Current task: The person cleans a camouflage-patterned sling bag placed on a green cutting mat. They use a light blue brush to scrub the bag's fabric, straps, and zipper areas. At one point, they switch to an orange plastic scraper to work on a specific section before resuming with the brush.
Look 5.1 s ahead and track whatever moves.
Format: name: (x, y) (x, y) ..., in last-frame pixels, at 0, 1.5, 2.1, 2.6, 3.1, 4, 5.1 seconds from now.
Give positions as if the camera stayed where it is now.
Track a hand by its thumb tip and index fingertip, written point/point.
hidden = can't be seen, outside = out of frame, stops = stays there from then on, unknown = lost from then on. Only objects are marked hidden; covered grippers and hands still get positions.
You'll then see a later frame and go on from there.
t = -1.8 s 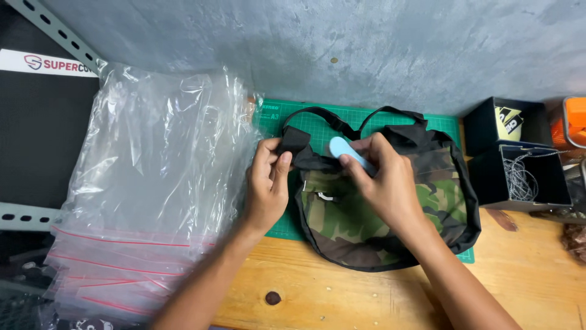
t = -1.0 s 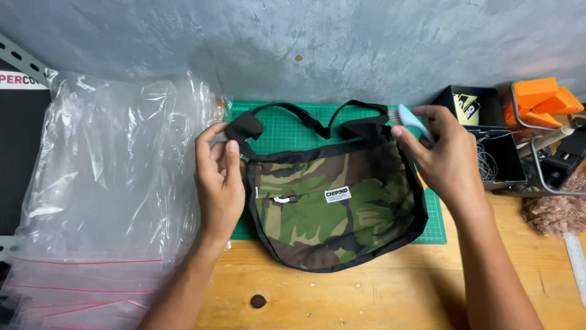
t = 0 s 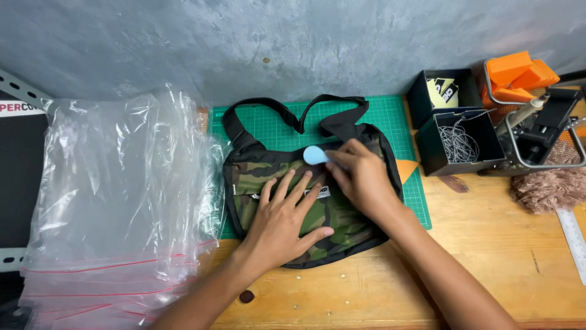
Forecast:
camouflage sling bag: (313, 197) (340, 166) (303, 188) (317, 190) (319, 187) (330, 194) (336, 192)
light blue brush: (322, 157) (445, 89) (380, 133) (384, 134) (363, 150) (310, 165) (302, 164)
left hand: (332, 231)/(319, 186) (335, 175)/(338, 166) (280, 228)/(316, 242) (321, 258)/(337, 271) (242, 158)/(230, 148) (245, 156)/(256, 169) (267, 186)/(266, 176)
right hand: (330, 166)/(326, 157) (450, 106)/(453, 94) (383, 143)/(390, 150) (381, 159)/(399, 143) (359, 185)/(378, 169) (323, 170)/(322, 168) (315, 168)/(314, 165)

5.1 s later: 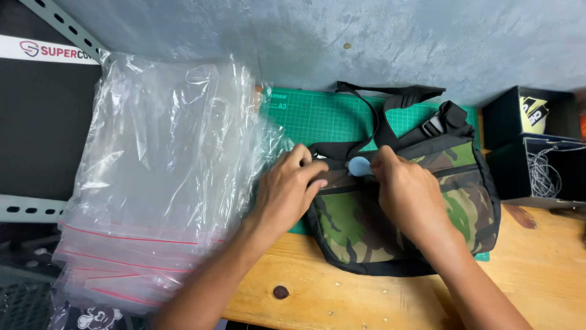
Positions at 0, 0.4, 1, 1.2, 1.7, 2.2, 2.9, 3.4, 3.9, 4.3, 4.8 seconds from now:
camouflage sling bag: (401, 205) (394, 205) (391, 204) (388, 205) (381, 206) (380, 212) (378, 213) (377, 213) (383, 213) (380, 208) (389, 209)
light blue brush: (363, 167) (355, 176) (319, 176) (343, 163) (403, 152) (406, 155) (405, 159) (421, 152) (443, 159) (405, 167) (313, 198)
left hand: (323, 184)/(323, 174) (317, 195)/(316, 167) (308, 199)/(309, 159) (307, 200)/(303, 155) (307, 202)/(298, 153) (300, 202)/(328, 181) (283, 200)/(326, 182) (284, 200)/(326, 180) (326, 214)/(327, 173) (335, 236)/(329, 168) (296, 168)/(286, 177)
right hand: (379, 174)/(377, 170) (373, 179)/(372, 177) (331, 178)/(331, 175) (358, 164)/(356, 162) (421, 160)/(419, 155) (423, 165)/(422, 160) (419, 169)/(421, 170) (436, 162)/(435, 162) (464, 165)/(460, 162) (424, 171)/(421, 170) (326, 200)/(326, 201)

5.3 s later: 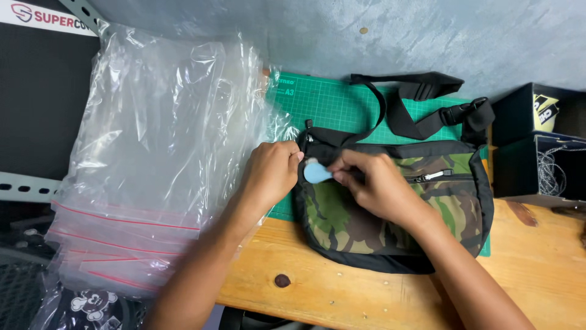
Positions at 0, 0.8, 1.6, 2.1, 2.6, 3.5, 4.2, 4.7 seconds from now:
light blue brush: (321, 173) (316, 209) (409, 178) (336, 232) (396, 250) (422, 237) (404, 256) (400, 272)
left hand: (296, 154)/(294, 164) (304, 147)/(297, 153) (340, 245)/(332, 228) (344, 210)/(340, 208) (345, 212)/(337, 215) (353, 228)/(334, 228) (356, 244)/(340, 238) (349, 247)/(348, 242)
right hand: (334, 178)/(333, 174) (332, 209)/(332, 213) (432, 180)/(428, 176) (361, 236)/(350, 239) (417, 253)/(412, 251) (433, 243)/(426, 223) (405, 255)/(408, 237) (404, 266)/(403, 240)

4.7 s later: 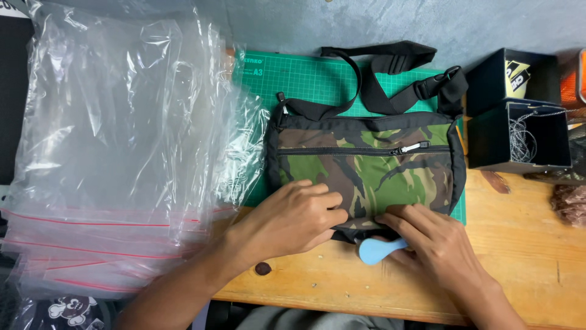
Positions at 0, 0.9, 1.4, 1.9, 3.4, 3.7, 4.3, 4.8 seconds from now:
camouflage sling bag: (365, 176) (365, 187) (368, 191) (367, 184) (353, 194) (340, 192) stops
light blue brush: (380, 249) (384, 278) (333, 186) (422, 159) (437, 133) (442, 134) (441, 148) (466, 124)
left hand: (329, 229)/(328, 224) (340, 268)/(329, 247) (302, 204)/(279, 184) (319, 203)/(323, 154) (330, 220)/(312, 156) (300, 215)/(299, 151) (310, 220)/(343, 177) (318, 221)/(343, 175)
right hand: (383, 243)/(383, 218) (378, 256)/(376, 241) (346, 212)/(340, 174) (444, 178)/(433, 157) (452, 152)/(443, 133) (461, 153)/(450, 132) (466, 168)/(449, 145) (480, 145)/(477, 125)

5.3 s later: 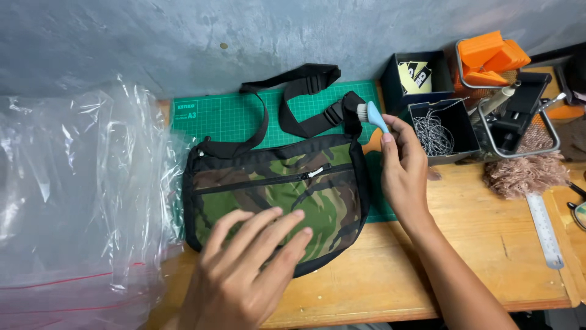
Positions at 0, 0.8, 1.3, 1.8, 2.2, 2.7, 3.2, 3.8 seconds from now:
camouflage sling bag: (277, 204) (271, 222) (273, 222) (287, 209) (278, 218) stops
light blue brush: (375, 116) (377, 129) (377, 138) (398, 115) (380, 120) (344, 177) (349, 147) (362, 161)
left hand: (291, 247)/(305, 234) (319, 182)/(330, 169) (329, 177)/(325, 166) (373, 149)/(351, 144) (342, 138)/(334, 149) (322, 137)/(318, 154) (327, 136)/(318, 159) (317, 131)/(300, 151)
right hand: (388, 133)/(381, 118) (389, 147)/(379, 130) (389, 150)/(381, 131) (417, 134)/(407, 115) (394, 138)/(388, 119) (363, 180)/(350, 176) (365, 156)/(352, 139) (380, 162)/(370, 160)

